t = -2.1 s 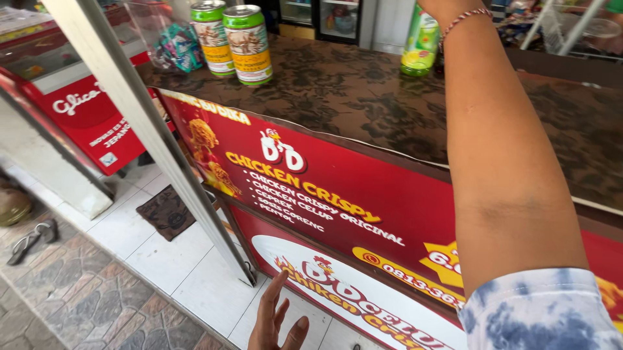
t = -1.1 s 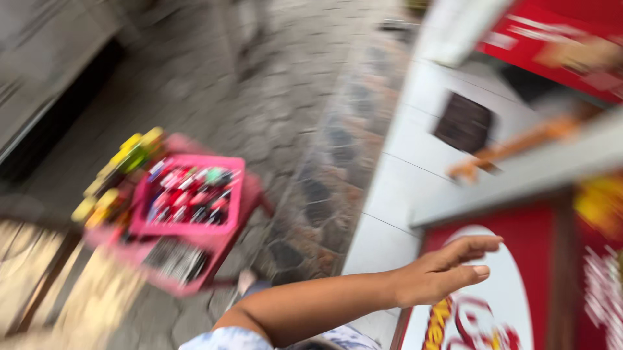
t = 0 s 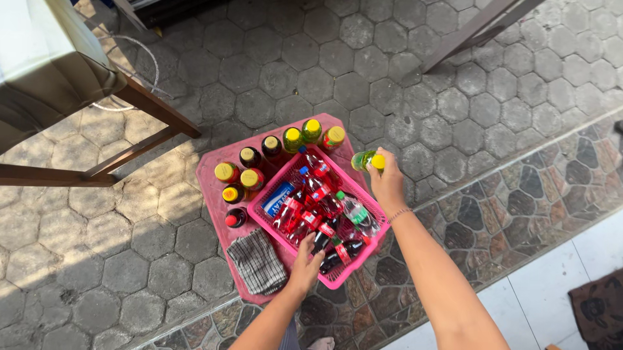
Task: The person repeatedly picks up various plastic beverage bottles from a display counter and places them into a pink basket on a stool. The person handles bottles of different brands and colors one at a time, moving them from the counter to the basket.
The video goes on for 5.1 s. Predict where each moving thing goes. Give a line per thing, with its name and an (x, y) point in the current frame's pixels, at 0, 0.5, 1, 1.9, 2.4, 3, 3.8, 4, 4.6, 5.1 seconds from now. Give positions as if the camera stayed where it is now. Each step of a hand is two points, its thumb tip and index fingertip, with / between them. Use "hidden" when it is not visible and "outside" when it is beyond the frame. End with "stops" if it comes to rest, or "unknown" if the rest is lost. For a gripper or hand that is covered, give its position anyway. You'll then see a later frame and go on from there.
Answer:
green bottle with yellow cap: (367, 161) (336, 150) (345, 144) stops
small cola bottle with red cap: hidden hidden hidden hidden hidden outside outside (389, 299) (333, 214) hidden
left hand: (322, 253)/(314, 235) (307, 245)/(299, 227) (323, 250)/(317, 228) outside outside outside outside/(420, 335) (384, 333)/(372, 285) (323, 241)/(320, 209) (332, 236)/(333, 217)
right hand: (369, 165)/(379, 152) (337, 157)/(344, 145) (375, 200)/(392, 182) unknown

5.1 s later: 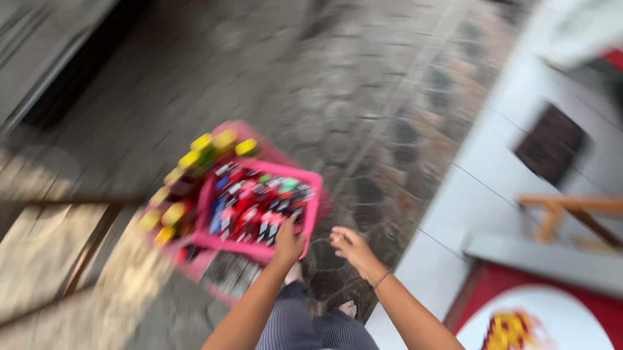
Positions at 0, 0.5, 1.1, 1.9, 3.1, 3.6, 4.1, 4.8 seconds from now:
green and yellow drink can: hidden hidden hidden hidden (290, 260) (230, 210) (210, 205) (210, 205)
left hand: (303, 231)/(296, 214) (441, 324)/(453, 299) outside outside (311, 269)/(283, 250) (250, 225)/(223, 215) (244, 228)/(218, 215) (402, 295)/(407, 262)
right hand: (336, 238)/(333, 229) outside unknown

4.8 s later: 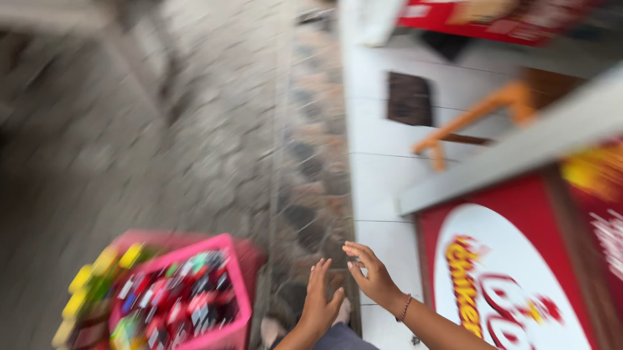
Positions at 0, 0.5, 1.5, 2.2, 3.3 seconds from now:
green and yellow drink can: outside outside outside (384, 229) (191, 291)
left hand: (342, 292)/(328, 261) (509, 317)/(512, 277) outside (388, 274)/(344, 240) (205, 340)/(189, 337)
right hand: (350, 265)/(345, 246) outside outside (384, 249)/(393, 205) (172, 300)/(185, 269)

